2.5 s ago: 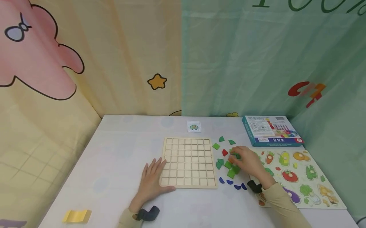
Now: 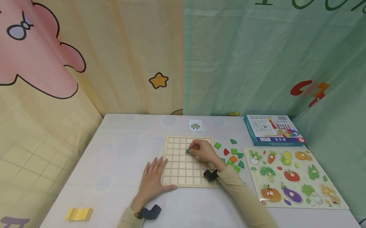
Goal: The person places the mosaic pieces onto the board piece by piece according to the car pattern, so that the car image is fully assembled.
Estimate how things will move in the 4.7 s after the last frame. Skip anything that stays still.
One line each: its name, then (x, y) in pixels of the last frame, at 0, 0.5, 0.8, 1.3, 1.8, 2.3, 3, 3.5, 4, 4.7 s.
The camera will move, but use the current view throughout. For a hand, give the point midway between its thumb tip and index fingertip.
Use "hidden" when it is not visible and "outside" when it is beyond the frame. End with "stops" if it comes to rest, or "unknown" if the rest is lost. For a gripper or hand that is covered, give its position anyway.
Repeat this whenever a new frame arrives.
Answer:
right hand: (188, 151) (183, 151) (182, 150) (182, 150) (182, 151) (182, 152) (195, 150) (217, 147) stops

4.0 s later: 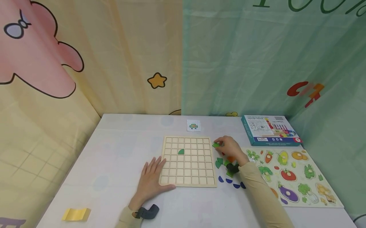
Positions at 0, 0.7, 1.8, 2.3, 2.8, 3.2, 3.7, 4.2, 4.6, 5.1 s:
light green square tile: (216, 145) (217, 146) (217, 145) (196, 149) (187, 151) stops
right hand: (215, 146) (217, 147) (216, 145) (196, 150) (187, 151) (188, 150) (188, 152) (189, 151) (209, 149) (233, 156)

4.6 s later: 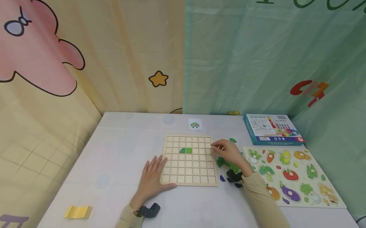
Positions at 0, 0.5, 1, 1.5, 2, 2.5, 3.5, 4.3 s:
dark green quarter-circle tile: hidden (240, 163) (240, 163) (240, 160) (240, 159) (231, 157) (197, 151) (195, 151)
right hand: (211, 148) (235, 155) (239, 163) (239, 163) (239, 162) (229, 157) (195, 150) (194, 151)

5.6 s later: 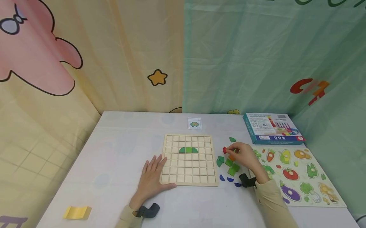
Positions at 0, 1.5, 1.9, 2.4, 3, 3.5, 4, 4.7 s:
dark green quarter-circle tile: (219, 163) (219, 163) (220, 163) (221, 165) (206, 160) (181, 156) (175, 156) (175, 156)
right hand: (226, 153) (218, 164) (219, 166) (221, 166) (204, 161) (181, 157) (174, 156) (174, 156)

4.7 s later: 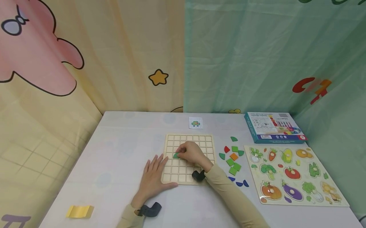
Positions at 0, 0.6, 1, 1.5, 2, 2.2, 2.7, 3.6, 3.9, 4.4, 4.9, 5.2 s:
light green square tile: (234, 149) (234, 149) (234, 149) (234, 149) (234, 149) (234, 149) (234, 149) (227, 145) (209, 150) (188, 156) (183, 155) (183, 156)
right hand: (175, 155) (177, 155) (185, 154) (220, 147) (236, 150) (236, 150) (235, 151) (226, 145) (209, 151) (188, 157) (182, 156) (183, 156)

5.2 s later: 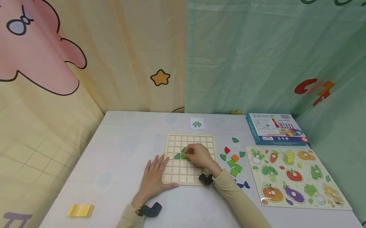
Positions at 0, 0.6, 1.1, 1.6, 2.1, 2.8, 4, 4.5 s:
orange square tile: (235, 158) (235, 158) (235, 158) (235, 158) (235, 158) (235, 157) (221, 155) (196, 156)
right hand: (183, 156) (183, 155) (184, 157) (208, 156) (236, 156) (235, 158) (220, 157) (195, 157)

